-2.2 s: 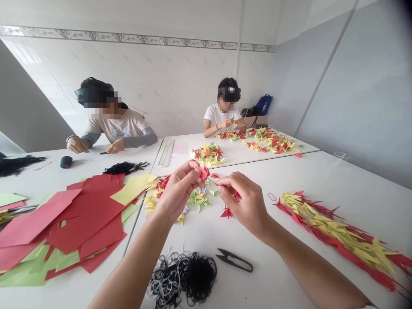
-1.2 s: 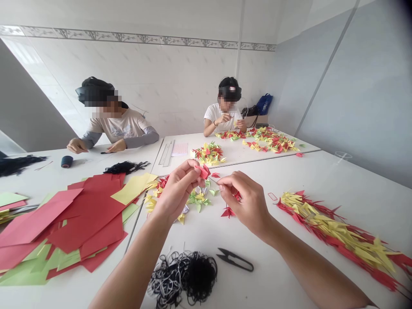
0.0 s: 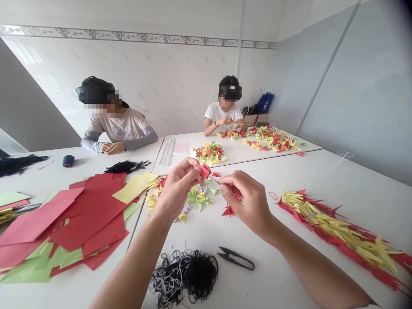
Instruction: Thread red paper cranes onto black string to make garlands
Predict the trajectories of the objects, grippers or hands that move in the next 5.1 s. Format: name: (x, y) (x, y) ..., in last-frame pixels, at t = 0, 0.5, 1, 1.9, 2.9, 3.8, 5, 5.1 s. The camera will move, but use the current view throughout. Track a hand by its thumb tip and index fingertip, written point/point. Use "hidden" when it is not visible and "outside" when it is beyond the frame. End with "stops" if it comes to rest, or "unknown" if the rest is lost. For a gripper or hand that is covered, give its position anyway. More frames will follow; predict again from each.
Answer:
red paper crane: (205, 171) (210, 171) (215, 176) (218, 181) (213, 188) (213, 200) (218, 199) (217, 199)
black string of red cranes: (230, 207) (230, 207) (231, 207) (232, 205) (235, 201) (243, 186) (234, 212) (233, 214)
left hand: (203, 167)/(200, 170) (207, 173)/(204, 173) (208, 179)/(212, 179) (213, 186)/(217, 183) (206, 187)/(211, 191) (194, 180)/(196, 183) (207, 208)/(206, 214) (206, 208)/(207, 213)
right hand: (226, 184)/(220, 189) (226, 182)/(220, 187) (225, 183)/(221, 185) (224, 188)/(220, 182) (222, 192)/(218, 199) (213, 206)/(213, 206) (217, 200)/(217, 203) (217, 204)/(217, 206)

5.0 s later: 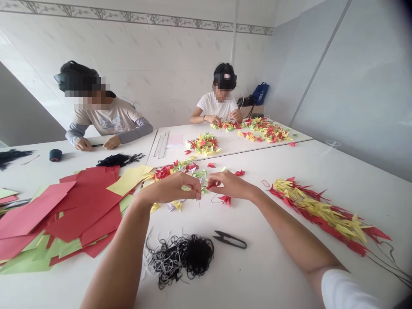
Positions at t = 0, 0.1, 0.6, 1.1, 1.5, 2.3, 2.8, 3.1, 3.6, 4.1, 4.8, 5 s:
red paper crane: (212, 187) (211, 188) (211, 190) (217, 205) (216, 206) (209, 205) (210, 202) (212, 205) stops
black string of red cranes: (227, 198) (226, 200) (227, 202) (229, 189) (231, 188) (225, 185) (226, 185) (226, 187) (225, 189) (222, 194) (221, 195) (225, 191)
left hand: (201, 195)/(200, 201) (200, 195)/(201, 201) (206, 193)/(203, 195) (180, 218)/(178, 222) (179, 233)/(176, 237) (172, 225)/(169, 230) (173, 225)/(169, 230) (173, 224)/(169, 229) (173, 224)/(169, 229) (173, 225)/(169, 229) (174, 224)/(170, 230) (179, 217)/(174, 224)
right hand: (211, 189)/(211, 191) (211, 193)/(211, 194) (210, 197)/(209, 198) (228, 200)/(221, 196) (247, 176)/(239, 169) (246, 175)/(239, 170) (243, 175)/(236, 172) (238, 179)/(231, 175) (231, 187)/(225, 183) (224, 196)/(218, 191) (223, 196)/(218, 193) (222, 197)/(217, 196)

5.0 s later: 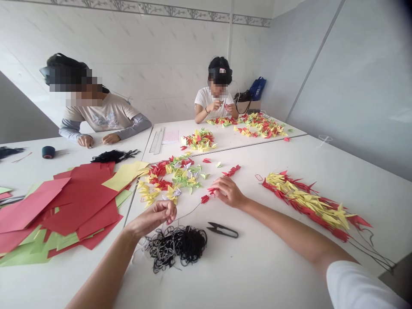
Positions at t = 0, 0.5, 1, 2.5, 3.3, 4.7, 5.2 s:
left hand: (173, 210)/(168, 217) (202, 176)/(198, 184) (197, 178)/(199, 179) (197, 190)/(196, 193) (208, 176)/(204, 182) (202, 163)/(201, 171) (203, 165)/(200, 172)
right hand: (215, 191)/(211, 190) (204, 178)/(200, 178) (211, 167)/(209, 171) (211, 161)/(215, 163) (206, 172)/(209, 179) (215, 164)/(218, 170) (212, 165)/(212, 172)

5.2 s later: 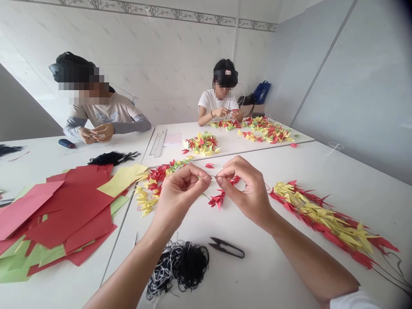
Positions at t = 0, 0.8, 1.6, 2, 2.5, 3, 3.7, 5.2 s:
black string of red cranes: (221, 196) (219, 201) (219, 201) (219, 201) (219, 201) (219, 200) (233, 183) (225, 192)
left hand: (209, 176)/(205, 184) (208, 178)/(205, 186) (208, 179)/(205, 186) (208, 178)/(206, 185) (209, 178)/(208, 184) (208, 178)/(209, 183) (198, 203)/(196, 209) (202, 207)/(199, 208)
right hand: (220, 177)/(220, 185) (216, 185)/(212, 189) (216, 186)/(211, 189) (216, 186)/(212, 189) (216, 184)/(214, 190) (218, 182)/(216, 192) (202, 213)/(205, 218) (171, 274)/(171, 278)

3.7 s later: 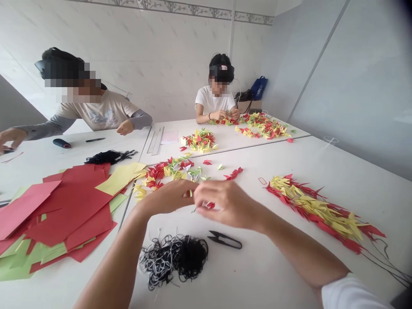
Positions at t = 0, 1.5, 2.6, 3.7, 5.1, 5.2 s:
black string of red cranes: (229, 178) (222, 188) (222, 188) (221, 189) (213, 200) (212, 201)
red paper crane: hidden hidden hidden (162, 187) (187, 169) (187, 169)
left hand: (195, 198)/(193, 204) (200, 203)/(198, 203) (200, 203)/(197, 203) (159, 184)/(160, 186) (191, 169)/(190, 167) (192, 170)/(190, 167)
right hand: (199, 206)/(202, 212) (171, 266)/(171, 270) (171, 265)/(171, 269) (171, 264)/(176, 267) (199, 182)/(199, 185) (199, 182)/(199, 185)

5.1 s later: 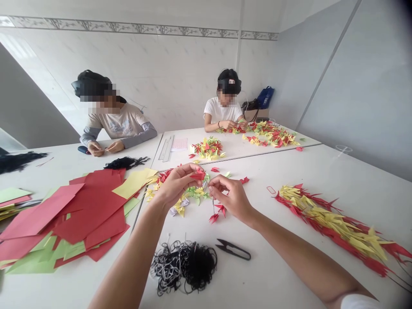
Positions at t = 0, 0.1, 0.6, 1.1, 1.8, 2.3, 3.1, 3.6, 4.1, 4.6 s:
red paper crane: (198, 175) (199, 175) (199, 176) (200, 177) (199, 178) (200, 178) (199, 179) (204, 179) (206, 182) (206, 187)
left hand: (203, 175)/(201, 173) (203, 176)/(201, 173) (204, 176)/(202, 175) (202, 175)/(202, 175) (201, 174)/(201, 175) (201, 176)/(202, 176) (201, 178)/(201, 177) (202, 181)/(206, 177) (206, 182)/(207, 181) (201, 181)/(199, 185)

